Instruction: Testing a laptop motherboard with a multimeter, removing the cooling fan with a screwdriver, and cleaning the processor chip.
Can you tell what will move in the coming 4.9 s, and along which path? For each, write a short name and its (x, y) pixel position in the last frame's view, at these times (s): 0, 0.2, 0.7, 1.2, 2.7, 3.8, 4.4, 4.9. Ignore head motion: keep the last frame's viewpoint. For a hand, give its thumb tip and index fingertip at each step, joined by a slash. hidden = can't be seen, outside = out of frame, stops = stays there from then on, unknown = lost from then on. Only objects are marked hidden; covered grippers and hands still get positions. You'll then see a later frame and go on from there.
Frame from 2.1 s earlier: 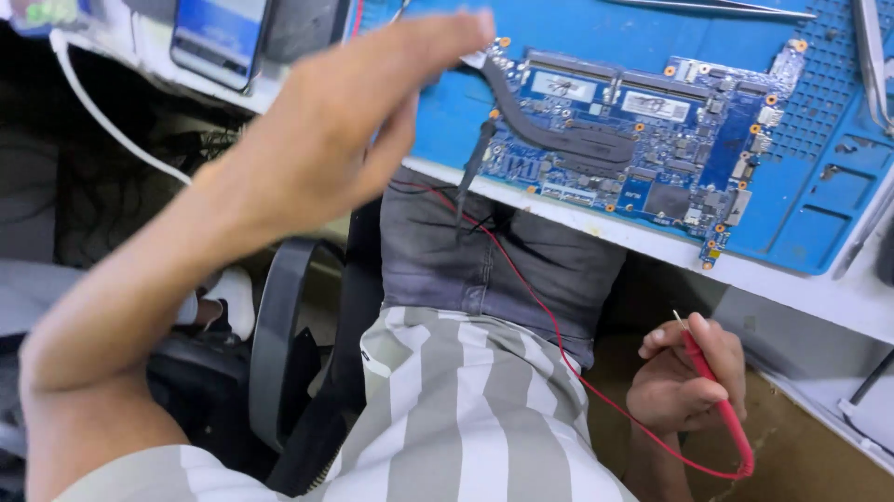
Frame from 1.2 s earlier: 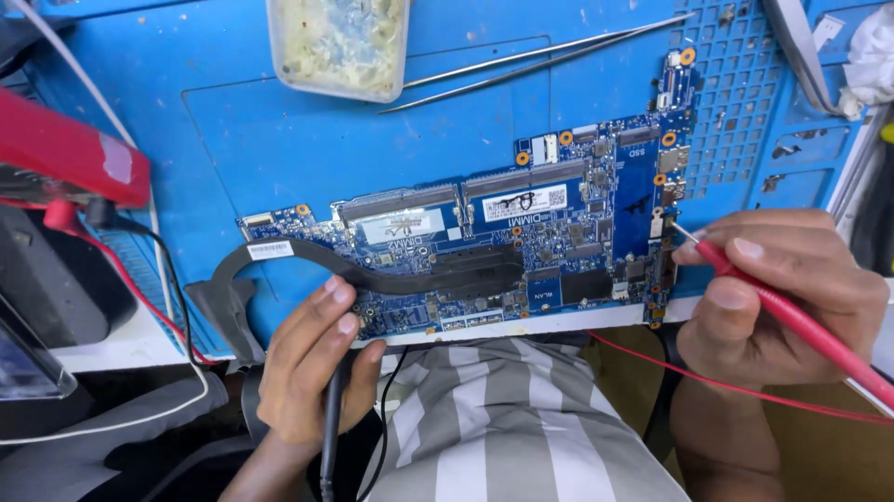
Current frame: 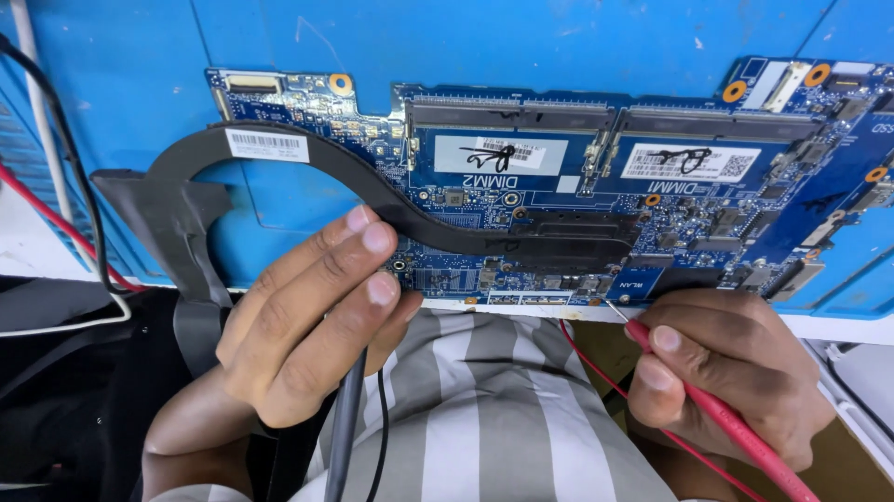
red multimeter probe: (721, 411) (721, 409) (711, 406) (708, 402) (679, 403) stops
black multimeter probe: (346, 410) (345, 406) (343, 397) stops
left hand: (417, 297)/(382, 285) (416, 293)/(380, 280) (409, 291)/(375, 281) (410, 292)/(376, 280) (399, 287)/(381, 278) stops
right hand: (656, 361)/(655, 328) (657, 357)/(660, 325) (643, 358)/(663, 331) (642, 349)/(648, 322) (621, 349)/(641, 322) (626, 350)/(647, 317) (621, 346)/(642, 324) (625, 349)/(641, 314)

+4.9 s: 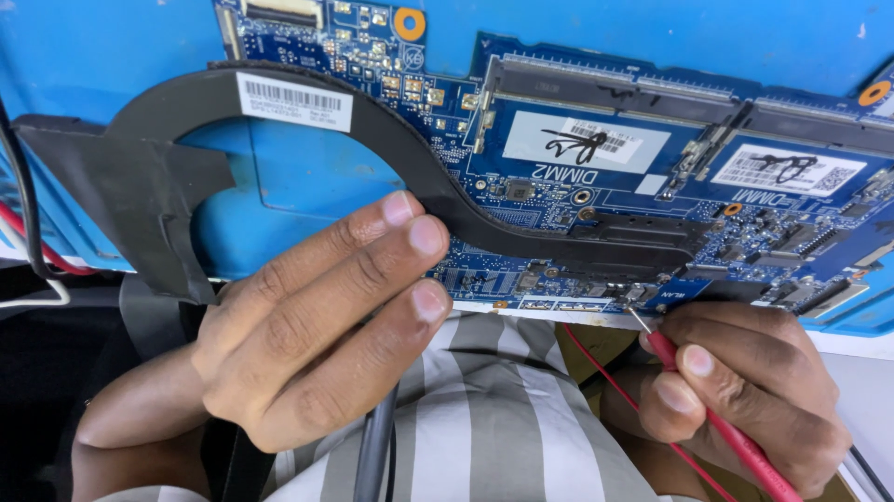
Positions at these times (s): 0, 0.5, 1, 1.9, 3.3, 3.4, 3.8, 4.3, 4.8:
red multimeter probe: (726, 432) (714, 419) (697, 444) (653, 409) (618, 421) (605, 418) (595, 413) (601, 409) (603, 410)
black multimeter probe: (379, 425) (376, 428) (354, 433) (335, 424) (330, 430) (332, 431) (337, 428) (331, 421) (330, 422)
left hand: (439, 299)/(428, 295) (439, 308)/(430, 293) (428, 299)/(408, 299) (410, 291)/(398, 297) (395, 299)/(389, 296) (396, 303)/(390, 297) (397, 303)/(394, 298) (393, 297)/(387, 294) (388, 299)/(386, 294)
right hand: (664, 368)/(685, 332) (661, 365)/(685, 325) (641, 401)/(685, 352) (604, 340)/(626, 331) (567, 362)/(586, 334) (557, 356)/(582, 341) (550, 356)/(573, 340) (555, 353)/(579, 332) (558, 351)/(583, 330)

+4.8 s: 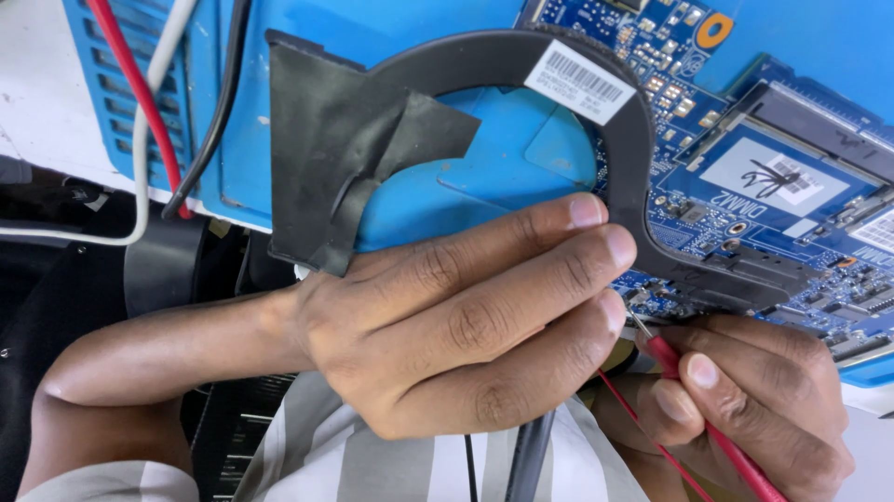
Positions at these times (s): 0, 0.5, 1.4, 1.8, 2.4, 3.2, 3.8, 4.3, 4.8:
red multimeter probe: (721, 439) (719, 438) (728, 442) (728, 435) (728, 440) (722, 439) (720, 438) (734, 447) (776, 476)
black multimeter probe: (534, 432) (533, 434) (533, 435) (533, 433) (534, 432) (533, 434) (532, 437) (548, 462) (575, 454)
left hand: (609, 311)/(608, 306) (609, 308)/(608, 309) (607, 311)/(606, 308) (600, 309)/(605, 308) (609, 309)/(608, 304) (607, 310)/(606, 308) (613, 320)/(608, 307) (614, 335)/(624, 322) (641, 330)/(656, 323)
right hand: (667, 375)/(702, 359) (662, 375)/(701, 358) (661, 372)/(710, 371) (666, 377)/(711, 363) (661, 387)/(709, 365) (662, 378)/(703, 362) (663, 379)/(702, 358) (675, 382)/(710, 365) (700, 391)/(720, 367)

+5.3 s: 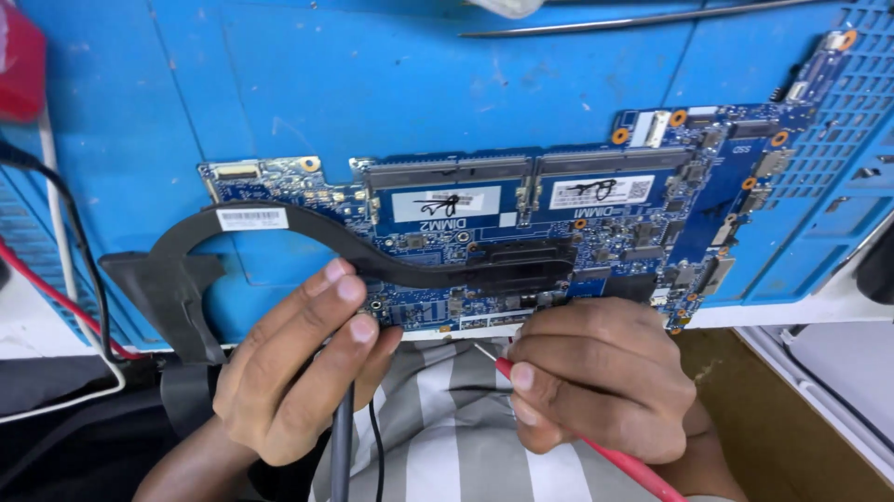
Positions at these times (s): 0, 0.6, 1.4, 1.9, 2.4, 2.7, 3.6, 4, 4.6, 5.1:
red multimeter probe: (603, 449) (879, 377) (814, 362) (861, 338) (882, 347) (836, 368) (807, 356) (795, 359) (806, 360) (791, 354)
right hand: (518, 403)/(514, 371) (882, 368)/(834, 340) (754, 336)/(752, 296) outside/(812, 325) (882, 359)/(850, 314) (796, 346)/(780, 330) (749, 332)/(761, 323) (735, 334)/(734, 311) (754, 338)/(773, 332) (730, 322)/(732, 298)

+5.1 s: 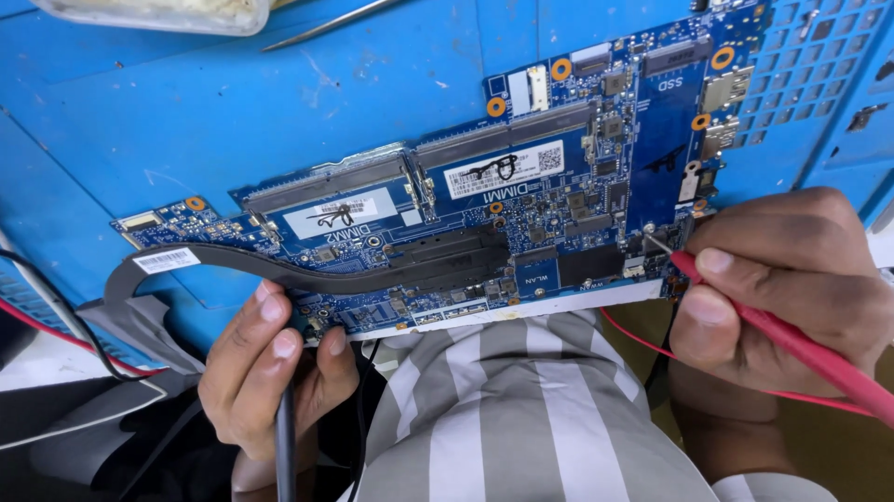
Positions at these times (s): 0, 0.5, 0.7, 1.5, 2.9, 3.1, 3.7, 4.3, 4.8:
red multimeter probe: (782, 333) (776, 331) (774, 333) (762, 343) (759, 335) (756, 334) (754, 339) (758, 345) (757, 332)
right hand: (698, 298)/(713, 264) (689, 299)/(711, 265) (688, 300)/(708, 268) (679, 305)/(693, 261) (677, 305)/(682, 252) (669, 303)/(676, 254) (663, 302)/(674, 255) (667, 300)/(682, 258) (675, 303)/(680, 248)

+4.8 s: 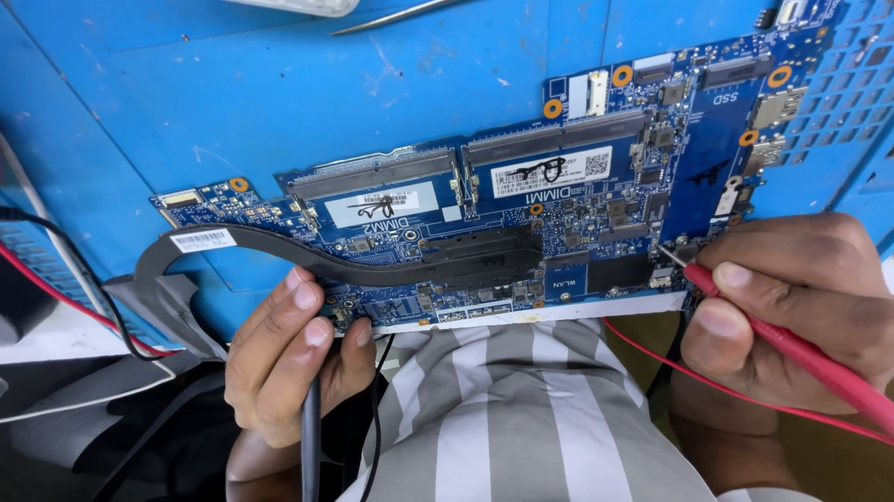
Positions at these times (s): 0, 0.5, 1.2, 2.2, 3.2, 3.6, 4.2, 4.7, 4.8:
red multimeter probe: (796, 349) (819, 344) (839, 276) (850, 299) (854, 301) (860, 301) (768, 208) (781, 222) (803, 261)
black multimeter probe: (310, 409) (315, 407) (318, 402) (320, 402) (325, 396) (327, 396) (322, 427) (310, 446) (304, 447)
left hand: (360, 328)/(316, 330) (365, 330)/(323, 328) (370, 332)/(326, 328) (373, 328)/(328, 327) (377, 331)/(334, 323) (378, 330)/(338, 322) (356, 350)/(323, 337) (330, 367)/(300, 359) (332, 368)/(303, 359)
right hand: (713, 315)/(720, 262) (729, 310)/(758, 271) (757, 226)/(788, 195) (739, 233)/(802, 207) (743, 230)/(794, 198) (748, 227)/(797, 201) (742, 204)/(765, 172) (730, 202)/(759, 156) (731, 219)/(764, 177)

